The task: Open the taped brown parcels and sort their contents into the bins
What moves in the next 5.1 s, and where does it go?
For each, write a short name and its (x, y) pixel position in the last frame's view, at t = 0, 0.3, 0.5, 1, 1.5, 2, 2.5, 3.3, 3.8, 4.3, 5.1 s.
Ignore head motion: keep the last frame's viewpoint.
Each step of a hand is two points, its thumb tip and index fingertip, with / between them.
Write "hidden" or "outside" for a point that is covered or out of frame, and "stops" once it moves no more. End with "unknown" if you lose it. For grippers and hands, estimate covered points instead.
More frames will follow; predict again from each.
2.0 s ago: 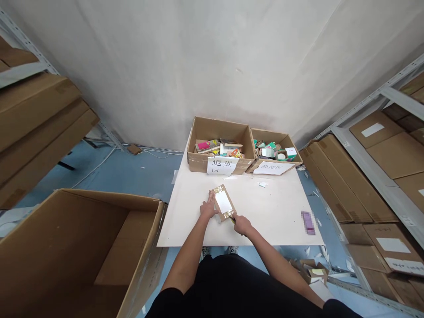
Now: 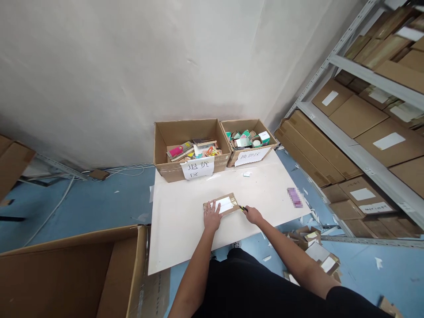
small brown cardboard parcel: (221, 206) (221, 206) (223, 206) (222, 203) (227, 201) (234, 203) (234, 204) (235, 204) (235, 204) (238, 204) (236, 208)
black and yellow utility knife: (244, 209) (244, 205) (237, 206) (239, 192) (249, 192) (257, 198) (257, 201) (254, 198) (256, 202) (260, 205) (250, 198)
left hand: (221, 215)/(220, 203) (221, 215)/(221, 203) (218, 212)/(214, 202) (219, 216)/(221, 207) (228, 217)/(226, 204) (235, 211)/(234, 202) (236, 211)/(234, 202) (232, 208)/(230, 197) (232, 207)/(230, 197) (234, 209)/(229, 197) (233, 211)/(224, 208)
right hand: (245, 212)/(245, 212) (243, 207)/(244, 208) (230, 212)/(237, 206) (231, 197)/(237, 193) (239, 197)/(247, 194) (253, 200)/(251, 200) (255, 204)/(253, 202) (254, 201)/(251, 199) (256, 207)/(253, 205) (252, 207)/(255, 204) (240, 202)/(243, 196)

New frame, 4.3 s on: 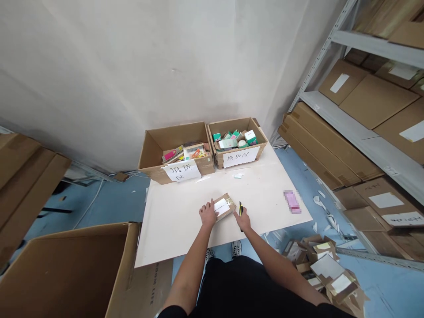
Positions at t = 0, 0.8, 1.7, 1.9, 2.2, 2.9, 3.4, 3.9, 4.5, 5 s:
small brown cardboard parcel: (221, 208) (219, 212) (220, 213) (220, 212) (220, 211) (220, 211) (222, 213) (223, 213) (215, 216) (211, 215)
black and yellow utility knife: (240, 209) (231, 201) (231, 204) (239, 210) (251, 206) (252, 209) (252, 209) (252, 209) (252, 205) (250, 209)
left hand: (216, 212)/(212, 200) (214, 214)/(207, 211) (215, 214)/(209, 213) (216, 214)/(209, 212) (216, 214)/(209, 212) (214, 214)/(211, 214) (213, 214)/(214, 218) (214, 214)/(215, 217) (206, 214)/(213, 207) (221, 220)/(217, 210)
right hand: (235, 211)/(241, 208) (224, 206)/(229, 199) (227, 205)/(230, 203) (236, 206)/(237, 207) (249, 205)/(253, 201) (219, 214)/(224, 201) (226, 214)/(226, 200) (229, 214)/(228, 201) (246, 211)/(248, 207) (246, 212)/(248, 209)

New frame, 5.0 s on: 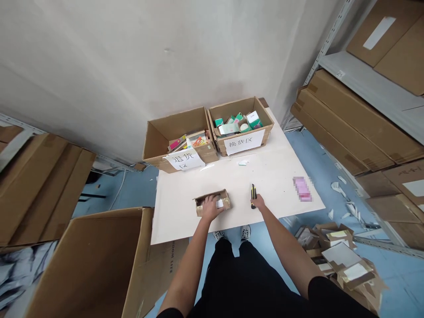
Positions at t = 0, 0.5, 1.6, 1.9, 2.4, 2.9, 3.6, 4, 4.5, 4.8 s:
small brown cardboard parcel: (213, 202) (212, 202) (212, 195) (213, 195) (211, 194) (211, 192) (219, 195) (217, 195) (211, 194) (206, 196)
black and yellow utility knife: (253, 196) (234, 196) (242, 196) (230, 189) (239, 194) (256, 192) stops
translucent plastic wrap: (209, 208) (209, 208) (209, 208) (209, 208) (209, 208) (209, 208) (209, 208) (209, 208) (209, 208) (154, 207)
left hand: (223, 207)/(219, 197) (223, 213)/(220, 206) (218, 209)/(218, 202) (218, 209)/(219, 203) (208, 207)/(211, 202) (219, 204)/(216, 203) (216, 205)/(212, 196) (209, 210)/(210, 197) (202, 207)/(204, 197) (195, 210)/(197, 198)
right hand: (250, 200)/(252, 196) (232, 198)/(239, 198) (235, 199)/(241, 200) (223, 195)/(231, 193) (236, 191)/(238, 194) (249, 194)/(255, 189) (217, 199)/(225, 189) (221, 193)/(223, 183) (217, 196)/(213, 193) (204, 201)/(200, 197)

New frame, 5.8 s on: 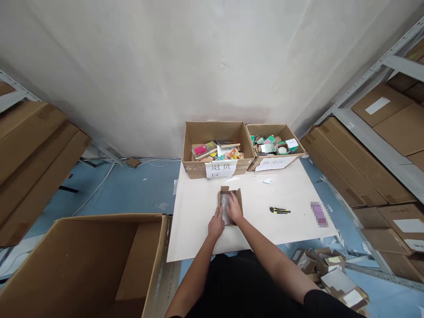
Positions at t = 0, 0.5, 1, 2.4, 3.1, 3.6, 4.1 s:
small brown cardboard parcel: (229, 205) (229, 206) (231, 206) (205, 206) stops
translucent plastic wrap: (226, 208) (226, 207) (226, 207) (230, 210) (238, 208) (240, 207) (235, 209)
left hand: (221, 220)/(222, 206) (221, 221)/(217, 208) (222, 221)/(217, 208) (202, 221)/(200, 211) (238, 224)/(240, 215) (238, 215)/(239, 211) (225, 221)/(220, 216)
right hand: (229, 205)/(226, 195) (221, 216)/(225, 198) (221, 218)/(225, 199) (238, 225)/(234, 211) (251, 223)/(251, 211) (244, 229)/(239, 216) (257, 215)/(263, 206)

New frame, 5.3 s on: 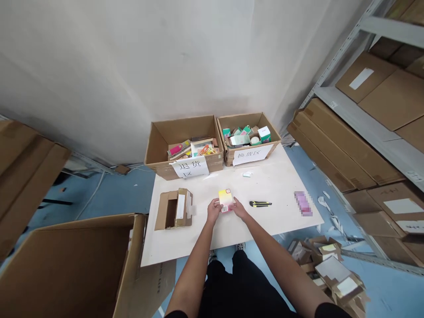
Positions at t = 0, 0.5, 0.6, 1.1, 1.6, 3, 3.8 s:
translucent plastic wrap: (213, 196) (213, 196) (213, 196) (213, 196) (213, 196) (213, 196) (220, 212)
yellow and pink packet: (226, 200) (231, 178) (238, 174) (234, 171) (229, 171) (206, 151) (206, 151)
left hand: (223, 204)/(220, 200) (228, 187)/(220, 176) (234, 186)/(226, 176) (240, 186)/(230, 171) (234, 184)/(225, 171) (189, 154)/(188, 148) (221, 233)/(218, 224)
right hand: (228, 206)/(231, 197) (246, 188)/(242, 176) (248, 188)/(244, 175) (257, 182)/(252, 167) (250, 180)/(245, 170) (219, 148)/(220, 144) (241, 220)/(236, 211)

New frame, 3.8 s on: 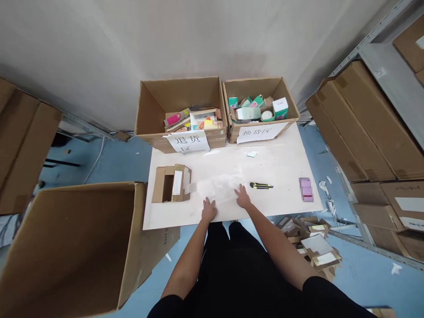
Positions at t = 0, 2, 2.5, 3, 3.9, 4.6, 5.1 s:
small brown cardboard parcel: (172, 184) (192, 183) (202, 178) (260, 176) outside (344, 283) (344, 283)
translucent plastic wrap: (219, 188) (188, 188) (193, 184) (193, 184) (193, 184) hidden hidden
left hand: (217, 210)/(215, 201) (187, 208)/(189, 197) (189, 200)/(193, 200) (246, 200)/(253, 200) outside (336, 235)/(351, 229) unknown
right hand: (238, 200)/(235, 190) (187, 197)/(188, 192) (208, 203)/(206, 193) (267, 204)/(267, 200) outside (358, 243)/(367, 232) (271, 195)/(275, 182)

